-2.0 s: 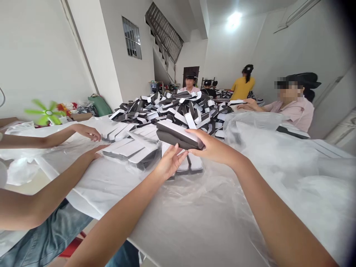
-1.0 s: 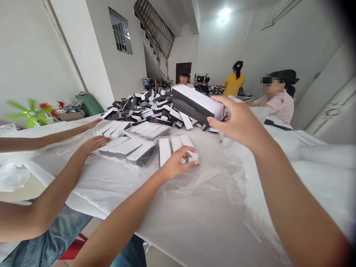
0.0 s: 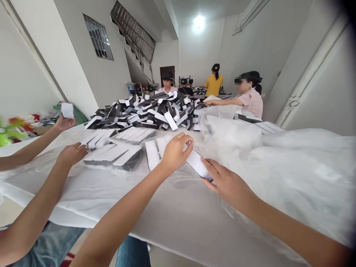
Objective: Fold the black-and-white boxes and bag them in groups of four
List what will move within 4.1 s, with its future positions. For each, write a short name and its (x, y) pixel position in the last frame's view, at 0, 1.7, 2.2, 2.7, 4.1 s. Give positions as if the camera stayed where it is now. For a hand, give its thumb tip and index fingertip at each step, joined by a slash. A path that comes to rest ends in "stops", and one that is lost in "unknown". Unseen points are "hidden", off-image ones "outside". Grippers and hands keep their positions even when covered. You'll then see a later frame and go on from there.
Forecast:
stack of black-and-white boxes: (197, 163) (179, 146) (179, 146) (182, 150) (185, 156)
clear plastic bag of boxes: (162, 154) (165, 154) (169, 150) (167, 153) (170, 155)
left hand: (192, 144)/(195, 146) (193, 174)/(202, 170) (167, 183)/(166, 169) (136, 173)/(143, 170) (162, 191)/(165, 174)

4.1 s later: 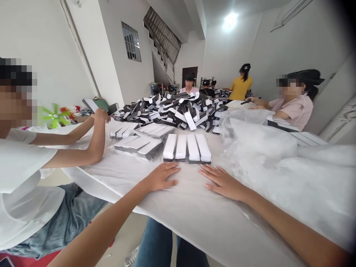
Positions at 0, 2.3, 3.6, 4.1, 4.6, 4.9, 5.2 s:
left hand: (178, 182)/(182, 168) (150, 194)/(165, 188) (160, 169)/(156, 176) (156, 173)/(158, 172) (157, 180)/(163, 175) (159, 188)/(168, 182) (157, 174)/(158, 175)

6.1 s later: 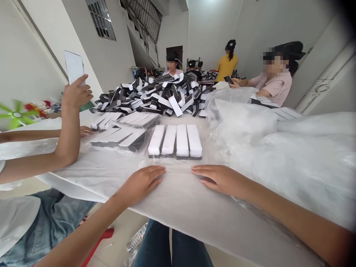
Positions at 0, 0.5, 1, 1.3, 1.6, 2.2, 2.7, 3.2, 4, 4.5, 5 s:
stack of black-and-white boxes: (194, 141) (194, 141) (194, 141) (194, 141) (194, 141) (194, 141) (194, 141) (194, 141) (198, 143) (135, 210) hidden
clear plastic bag of boxes: (175, 143) (175, 144) (175, 145) (174, 144) (174, 144) (174, 144) (174, 144) (174, 145) (178, 144) (107, 201) hidden
left hand: (162, 180)/(167, 170) (144, 162)/(147, 163) (144, 165)/(141, 165) (146, 169)/(148, 158) (164, 187)/(178, 176) (163, 188)/(171, 172) (153, 181)/(149, 167) (146, 168)/(145, 169) (155, 158)/(150, 160) (83, 146)/(81, 145) (125, 170)/(127, 178)
right hand: (202, 180)/(191, 172) (208, 163)/(207, 167) (209, 164)/(210, 167) (203, 166)/(194, 161) (188, 191)/(175, 183) (191, 182)/(179, 172) (194, 185)/(184, 168) (212, 178)/(206, 173) (206, 162)/(208, 165) (205, 162)/(203, 166) (211, 159)/(206, 162)

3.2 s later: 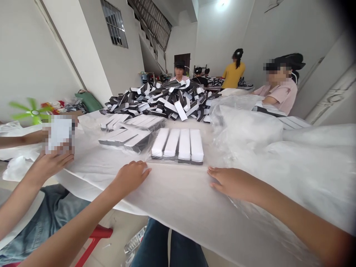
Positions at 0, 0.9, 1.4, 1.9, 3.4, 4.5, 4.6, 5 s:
stack of black-and-white boxes: (196, 145) (200, 147) (135, 208) hidden hidden hidden hidden hidden
clear plastic bag of boxes: (177, 147) (181, 147) (111, 197) hidden hidden hidden hidden hidden
left hand: (150, 168)/(148, 169) (159, 159)/(154, 161) (94, 143)/(92, 142) (130, 168)/(131, 175) (161, 138)/(160, 139) (164, 145)/(164, 143) unknown
right hand: (214, 183)/(207, 177) (208, 166)/(210, 169) (207, 165)/(205, 170) (213, 163)/(208, 165) (173, 150)/(169, 144) (183, 137)/(178, 134) (185, 141)/(181, 136) (190, 136)/(185, 129)

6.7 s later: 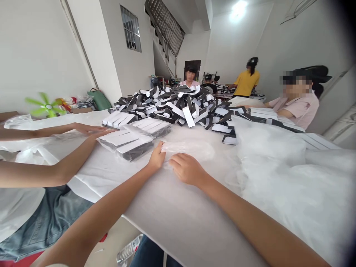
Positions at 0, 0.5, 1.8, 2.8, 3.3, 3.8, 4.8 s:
clear plastic bag: (186, 151) (185, 152) (171, 139) (187, 133) stops
black-and-white box: hidden hidden (186, 103) (172, 150) (170, 148) (167, 145) (165, 153)
black-and-white box: hidden hidden hidden (208, 121) (208, 122) (209, 123) (182, 130)
black-and-white box: hidden hidden hidden hidden hidden (221, 130) (211, 146)
left hand: (164, 150)/(167, 148) (164, 153)/(164, 150) (160, 136)/(164, 132) (173, 147)/(181, 148) (169, 140)/(180, 147) (162, 137)/(176, 144) (163, 139)/(177, 146)
right hand: (176, 164)/(170, 166) (184, 164)/(190, 163) (182, 127)/(172, 126) (202, 129)/(205, 122) (206, 128)/(208, 126) (212, 141)/(214, 136) (204, 116)/(201, 120)

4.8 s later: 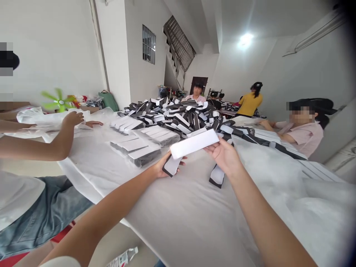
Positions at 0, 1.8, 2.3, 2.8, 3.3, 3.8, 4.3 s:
black-and-white box: (173, 163) hidden (176, 152) (177, 154) (175, 154) (183, 159) (200, 169)
black-and-white box: (194, 144) (186, 143) (183, 146) (183, 148) (180, 147) (185, 152) (202, 161)
right hand: (218, 135)/(213, 137) (186, 157)/(190, 143) (186, 160)/(186, 146) (186, 162)/(186, 149) (186, 166)/(185, 146) (198, 166)/(191, 147) (207, 171)/(203, 158)

